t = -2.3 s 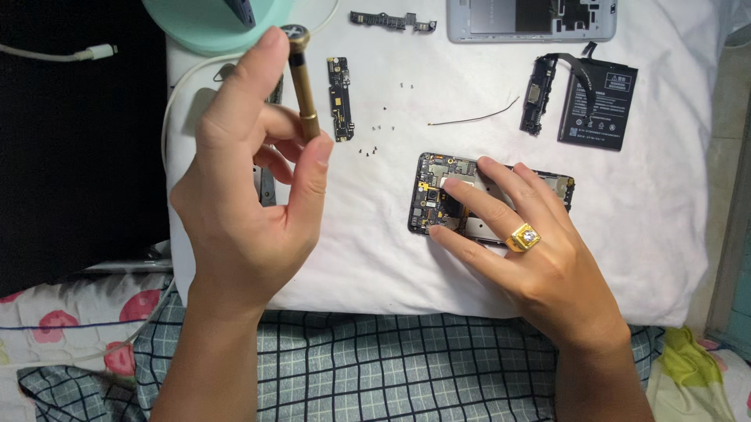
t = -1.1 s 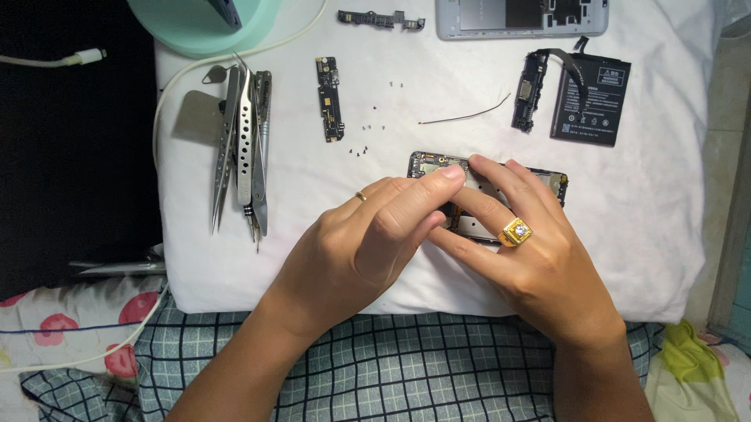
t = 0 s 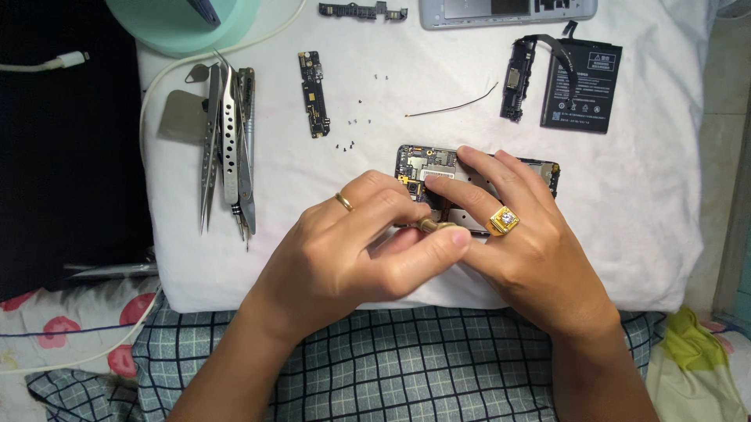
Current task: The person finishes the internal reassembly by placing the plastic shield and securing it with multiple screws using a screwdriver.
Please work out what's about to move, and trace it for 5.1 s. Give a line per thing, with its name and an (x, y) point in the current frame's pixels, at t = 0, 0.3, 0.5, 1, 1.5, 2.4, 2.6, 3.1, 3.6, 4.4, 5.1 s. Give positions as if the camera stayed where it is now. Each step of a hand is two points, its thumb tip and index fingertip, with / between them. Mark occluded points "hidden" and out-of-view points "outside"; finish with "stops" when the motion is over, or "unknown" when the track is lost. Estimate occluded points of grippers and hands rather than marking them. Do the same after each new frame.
gold precision screwdriver: (432, 226) (432, 224) (430, 224) hidden hidden hidden hidden (212, 107) (210, 130) (216, 141) (219, 156)
open phone chassis with motherboard: (476, 195) (477, 194) (476, 197) (476, 195) (477, 194) (475, 193) (476, 193) (475, 196) (472, 197) (488, 203) (476, 224)
left hand: (397, 202)/(459, 233) (432, 212)/(453, 230) (437, 231)/(458, 233) (423, 225)/(447, 220) (412, 223)/(407, 200) (386, 201)/(376, 175) (391, 200)/(379, 175) (221, 124)/(175, 61) (227, 146)/(201, 92) (237, 152)/(206, 90) (397, 148)/(400, 137)
right hand: (435, 231)/(440, 212) (439, 225)/(439, 212) (440, 229)/(435, 210) (445, 219)/(436, 217) (448, 216)/(415, 215) (448, 217)/(419, 223) (447, 216)/(422, 222) (439, 224)/(431, 203) (447, 224)/(447, 183) (474, 213)/(485, 151) (560, 173)/(521, 149)

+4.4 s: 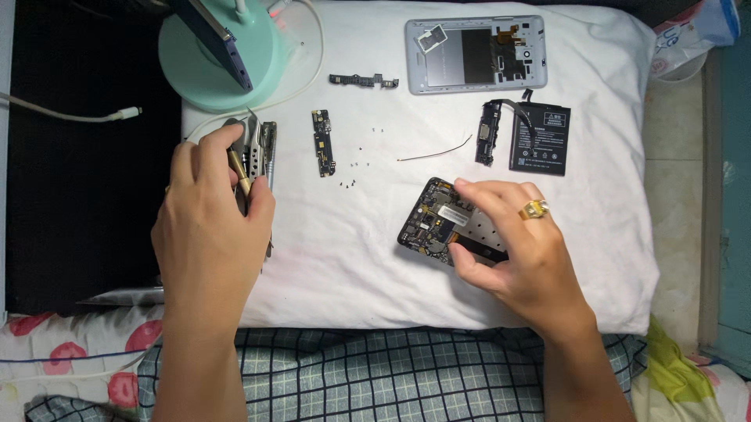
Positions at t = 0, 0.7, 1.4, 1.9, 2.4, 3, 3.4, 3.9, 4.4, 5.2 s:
open phone chassis with motherboard: (467, 230) (457, 243) stops
thin black antenna cable: (438, 154) (438, 154) (457, 227) (473, 291) (456, 281) (463, 280) (455, 280) (446, 280) (448, 276) (443, 273)
straight perforated steel tweezers: (228, 186) (228, 186) (228, 186) (228, 186) (228, 186) (228, 186) (228, 183) (227, 180) (198, 140) (361, 259)
left hand: (258, 185)/(238, 136) (391, 183)/(393, 175) (485, 224)/(474, 220) (463, 305)/(466, 293) (453, 274)/(452, 265) (462, 281)/(454, 280) (285, 187)/(286, 181) (222, 209)/(212, 218) (234, 190)/(201, 159) (408, 270)/(400, 250)
right hand: (456, 239)/(462, 186) (524, 204)/(490, 185) (508, 220)/(489, 195) (456, 292)/(450, 301) (462, 295)/(463, 297) (470, 283)/(466, 283) (470, 270)/(469, 264) (468, 281)/(463, 274) (468, 277)/(464, 275) (471, 289)/(461, 278)

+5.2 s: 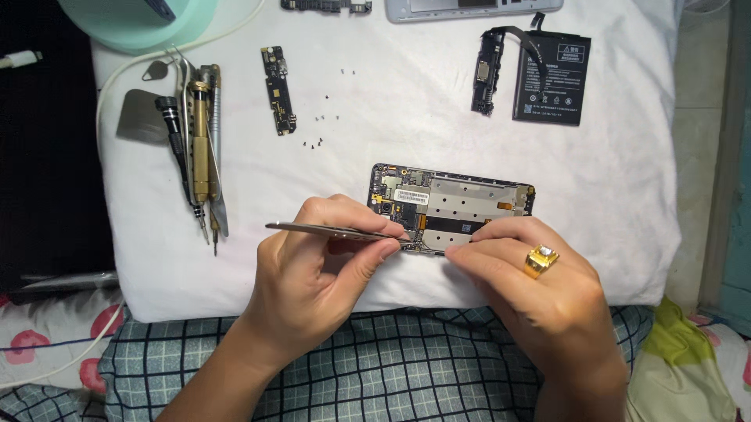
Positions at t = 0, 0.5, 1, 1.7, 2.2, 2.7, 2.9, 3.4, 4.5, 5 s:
straight perforated steel tweezers: (340, 233) (334, 226) (340, 229) (351, 243) (354, 246) (354, 244) (353, 243) (348, 236) (350, 240) (351, 246)
left hand: (390, 248)/(379, 224) (389, 239)/(373, 218) (394, 242)/(382, 222) (403, 246)/(396, 228) stops
right hand: (467, 267)/(456, 254) (463, 275)/(454, 272) (464, 269)/(450, 265) (462, 268)/(449, 262) (461, 264)/(451, 258) (451, 250)/(440, 241) (448, 251)/(440, 242) stops

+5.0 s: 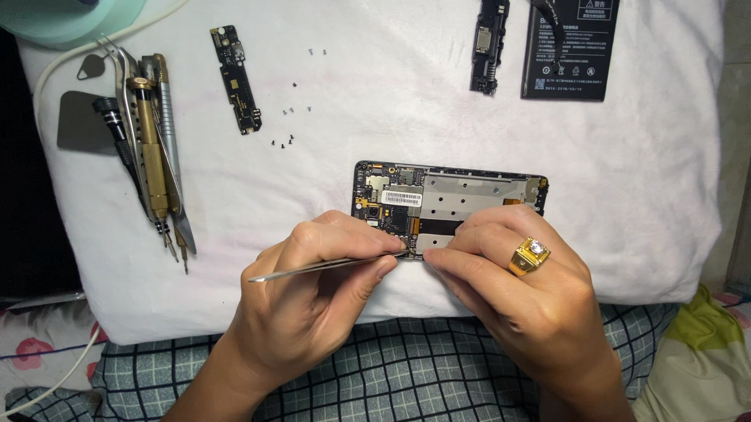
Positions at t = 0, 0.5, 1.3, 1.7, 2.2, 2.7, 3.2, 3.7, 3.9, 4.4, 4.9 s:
thin black antenna cable: (415, 257) (414, 256) (415, 256) (418, 256) (430, 256) (458, 261) (449, 257) (446, 257) (450, 257) (443, 253) (443, 253)
straight perforated steel tweezers: (326, 267) (325, 269) (326, 266) (331, 282) (415, 319) (423, 316) (457, 317) (469, 319) (475, 318) (310, 274) (79, 109)
left hand: (391, 262)/(377, 245) (390, 260)/(378, 250) (392, 261)/(377, 249) (396, 269)/(381, 257) (397, 264)/(435, 251) (410, 258)/(437, 259) (444, 266)/(479, 260) (458, 270)/(489, 260) (464, 273)/(491, 263) (329, 220)/(333, 181) (73, 147)/(66, 81)
right hand: (438, 271)/(436, 257) (441, 270)/(436, 256) (445, 269)/(437, 258) (452, 264)/(441, 254) (458, 263)/(448, 247) (506, 269)/(499, 261) (525, 265)/(518, 264) (521, 269)/(527, 260) (521, 273)/(526, 267) (466, 277)/(497, 198) (444, 253)/(469, 194)

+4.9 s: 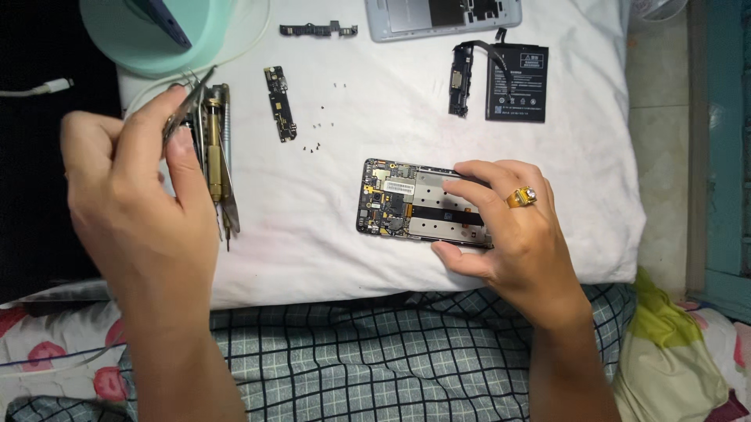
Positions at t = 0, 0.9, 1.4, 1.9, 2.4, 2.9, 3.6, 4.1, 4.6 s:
open phone chassis with motherboard: (429, 204) (424, 200) (423, 196) (423, 195) (424, 194) (424, 194) (411, 190) stops
straight perforated steel tweezers: (183, 110) (195, 135) (192, 133) (193, 139) (193, 144) stops
narrow black plastic shield: (318, 29) (318, 29) (318, 29) (318, 29) (318, 29) (348, 35) (345, 192) (369, 197) (373, 202)
left hand: (173, 137)/(178, 91) (196, 152)/(182, 126) (191, 147)/(174, 125) (294, 156)/(283, 94) (287, 155)/(276, 113) (329, 41)/(324, 41) (347, 179)/(346, 146) (368, 237)/(348, 155) (380, 250)/(361, 161)
right hand: (435, 237)/(452, 184) (434, 237)/(450, 197) (440, 229)/(450, 195) (439, 227)/(449, 195) (440, 229)/(452, 194) (440, 229)/(451, 195) (372, 208)/(365, 200) (379, 212)/(394, 234) (380, 220)/(392, 242)

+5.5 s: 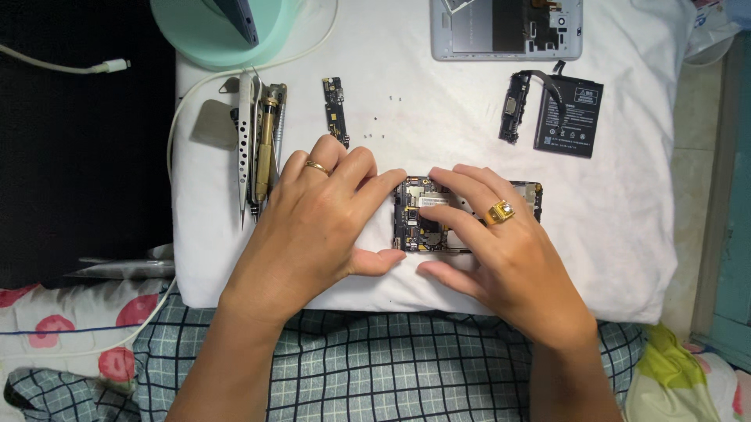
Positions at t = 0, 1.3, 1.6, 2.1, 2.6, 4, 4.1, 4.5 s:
narrow black plastic shield: (400, 216) (402, 213) (403, 214) (433, 237) (429, 235) (424, 243) (425, 243) (441, 236)
left hand: (395, 259)/(393, 179) (397, 256)/(399, 172) (404, 258)/(398, 171) (405, 219)/(459, 244) (417, 213)/(400, 244) (420, 235)/(403, 258) (420, 235)/(406, 257) (420, 244)/(420, 241)
right hand: (415, 262)/(427, 214) (420, 248)/(432, 208) (417, 251)/(433, 208) (439, 245)/(442, 232) (440, 251)/(451, 274) (439, 252)/(441, 265) (437, 251)/(441, 265) (453, 238)/(456, 233)

